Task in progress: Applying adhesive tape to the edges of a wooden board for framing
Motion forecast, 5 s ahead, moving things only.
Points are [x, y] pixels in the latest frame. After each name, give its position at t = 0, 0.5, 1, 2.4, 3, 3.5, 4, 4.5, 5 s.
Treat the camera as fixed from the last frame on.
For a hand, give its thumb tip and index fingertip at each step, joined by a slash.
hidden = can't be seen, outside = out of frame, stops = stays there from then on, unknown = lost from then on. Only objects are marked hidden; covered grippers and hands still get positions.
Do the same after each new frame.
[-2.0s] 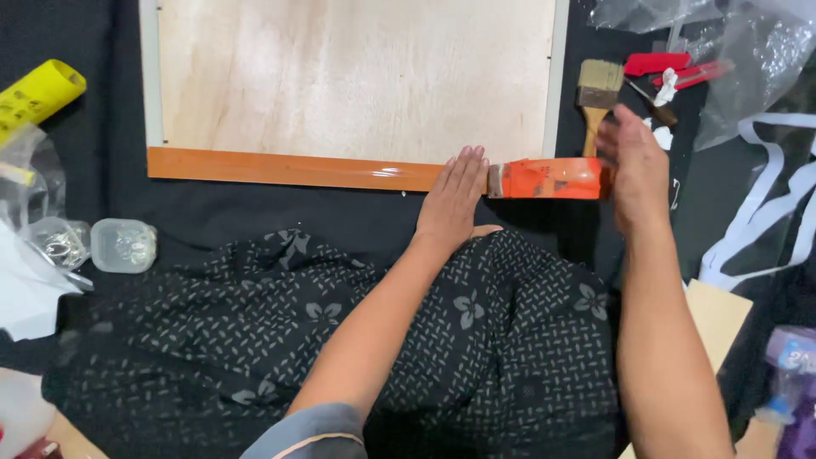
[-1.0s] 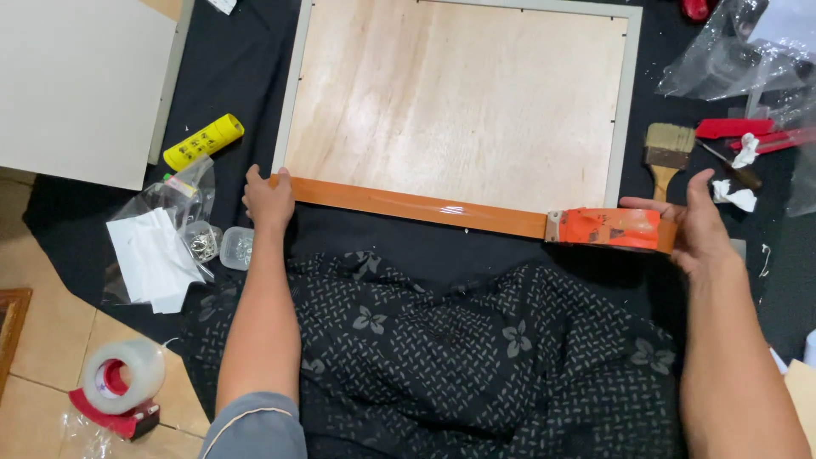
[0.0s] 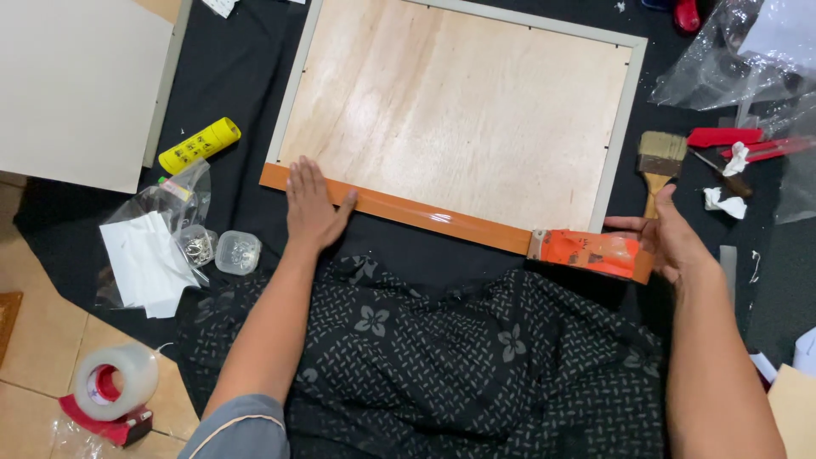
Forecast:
framed plywood board: [453, 115] [435, 126] stops
orange tape dispenser with brown tape: [590, 252] [586, 258] [586, 258] [642, 284] [638, 281] [637, 279] [637, 279] stops
left hand: [353, 190]/[309, 162] [485, 268]/[464, 214] [525, 273]/[520, 229] [528, 274]/[521, 221] [529, 274]/[521, 220] [530, 274]/[521, 221] [531, 273]/[522, 221] [531, 274]/[523, 220] [582, 275]/[550, 242]
right hand: [674, 182]/[609, 223] [665, 185]/[595, 222] [600, 202]/[605, 196] [667, 315]/[640, 281] [661, 315]/[632, 279] [662, 310]/[630, 275] [663, 311]/[630, 274] [662, 310]/[629, 274] [659, 304]/[632, 272]

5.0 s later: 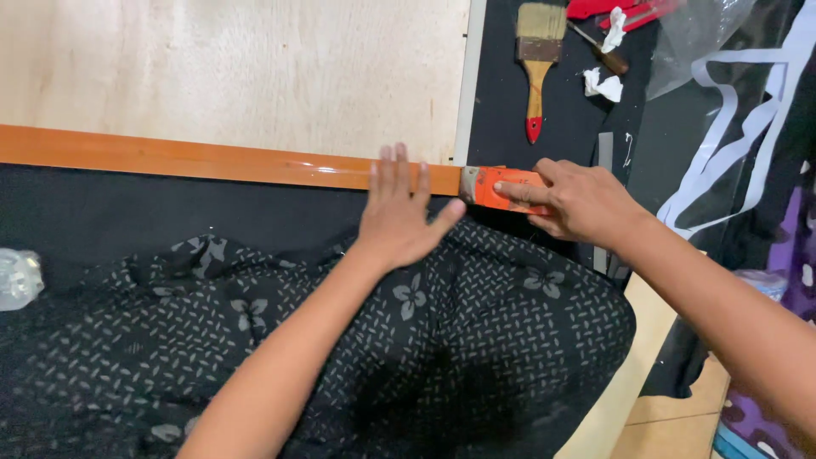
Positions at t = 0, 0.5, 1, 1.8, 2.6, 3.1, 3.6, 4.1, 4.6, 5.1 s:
orange tape dispenser with brown tape: [513, 190] [517, 187] [520, 185] [514, 180] [486, 186] [569, 180] [567, 190] stops
left hand: [462, 207]/[421, 169] [497, 249]/[466, 171] [501, 251]/[472, 170] [504, 245]/[462, 165] [508, 239]/[466, 160] [494, 225]/[447, 155] [468, 214]/[436, 154] [327, 216]/[271, 136] [343, 209]/[284, 140] [346, 213]/[273, 141]
right hand: [534, 218]/[507, 190] [536, 215]/[510, 188] [537, 215]/[512, 183] [527, 211]/[506, 187] [491, 196]/[497, 178] [531, 187]/[547, 163] [554, 234]/[553, 216] [305, 190]/[325, 132] [479, 197]/[506, 148] [487, 196]/[491, 167]

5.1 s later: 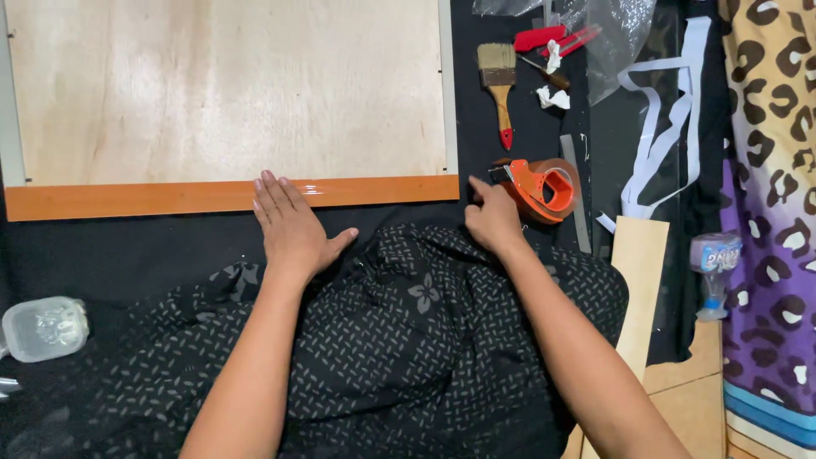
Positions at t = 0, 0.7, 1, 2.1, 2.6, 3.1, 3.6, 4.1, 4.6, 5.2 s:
crumpled white tissue: [552, 98] [552, 98] [548, 105] [42, 211] [12, 189] [15, 188] outside [71, 195] [103, 187] [272, 184]
left hand: [354, 235]/[282, 180] [335, 235]/[298, 220] [127, 220]/[63, 218] outside outside outside outside outside [98, 182]/[25, 186] [85, 179]/[6, 188]
right hand: [472, 208]/[470, 184] [547, 132]/[549, 121] [552, 119]/[555, 106] [68, 219]/[57, 218] [25, 199]/[40, 201] [31, 203]/[46, 207] outside [86, 204]/[98, 211] [119, 208]/[117, 202] [282, 201]/[279, 193]

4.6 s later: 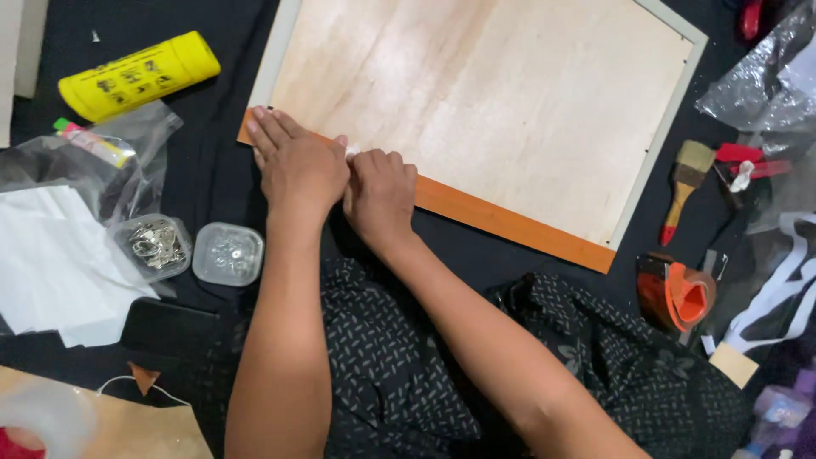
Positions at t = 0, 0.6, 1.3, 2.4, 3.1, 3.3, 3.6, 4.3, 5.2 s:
crumpled white tissue: [353, 152] [487, 208] [558, 245] [616, 252] [338, 161] [267, 119] [278, 129] hidden [603, 244]
left hand: [343, 143]/[275, 117] [342, 138]/[268, 116] [338, 145]/[260, 113] [262, 126]/[240, 128] [214, 76]/[209, 100] [194, 68]/[230, 107] [164, 59]/[230, 103] [174, 49]/[218, 90] [286, 120]/[251, 84]
right hand: [349, 173]/[351, 167] [481, 222]/[481, 215] [553, 258]/[555, 264] [617, 258]/[618, 264] [337, 172]/[343, 178] [264, 147]/[265, 135] [281, 141]/[287, 141] [252, 137]/[254, 127] [600, 252]/[605, 256]

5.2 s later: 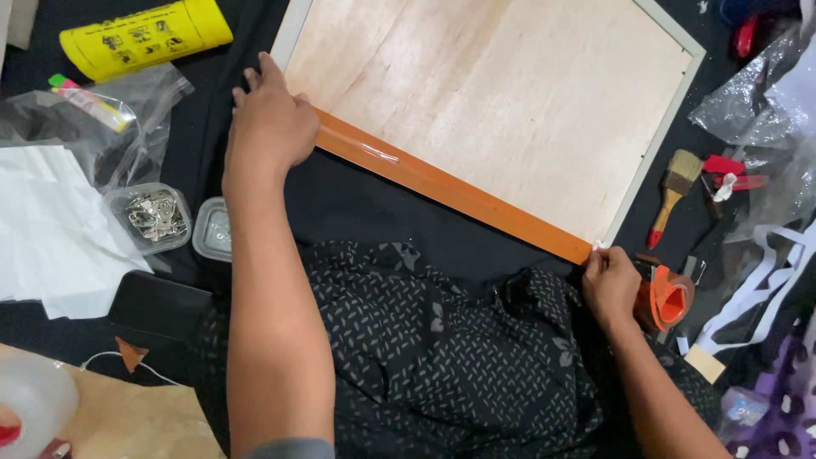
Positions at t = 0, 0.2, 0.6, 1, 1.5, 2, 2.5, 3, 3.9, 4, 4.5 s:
crumpled white tissue: [598, 247] [539, 217] [283, 97] [429, 169] [587, 235] [508, 204] [382, 153] [603, 238] [459, 188] [388, 164] [301, 117]
left hand: [296, 103]/[259, 62] [287, 89]/[243, 63] [254, 53]/[237, 77] [286, 66]/[231, 73] [277, 59]/[222, 58] [241, 33]/[228, 59] [276, 53]/[231, 69] [276, 54]/[220, 55] [251, 34]/[219, 54] [249, 29]/[223, 52] [265, 37]/[214, 50]
right hand: [595, 255]/[599, 260] [536, 229]/[539, 232] [273, 131]/[279, 126] [420, 190]/[421, 183] [577, 245]/[577, 246] [263, 134]/[264, 132] [384, 171]/[386, 164] [598, 249]/[600, 254] [458, 202]/[455, 206] [388, 181]/[393, 184] [314, 144]/[314, 140]

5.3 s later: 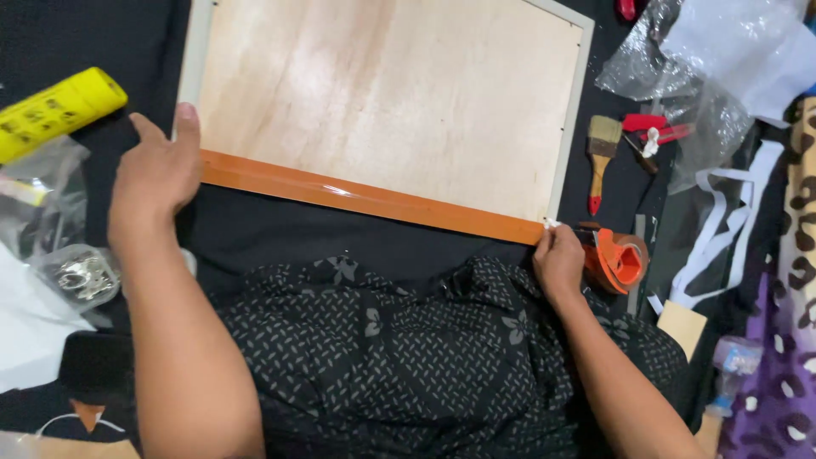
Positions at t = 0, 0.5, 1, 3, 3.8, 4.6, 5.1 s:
framed plywood board: [389, 92] [370, 70] [370, 78] [626, 56] [516, 122] [409, 102] [372, 110]
crumpled white tissue: [551, 224] [550, 256] stops
left hand: [185, 109]/[128, 123] [405, 202]/[372, 220] [392, 206]/[368, 216] outside [641, 13]/outside [458, 9]/outside [458, 36]/outside
right hand: [547, 233]/[549, 234] [454, 131]/[487, 95] outside [569, 253]/[533, 250] [458, 256]/[437, 258] [429, 268]/[407, 255] [426, 262]/[398, 246]

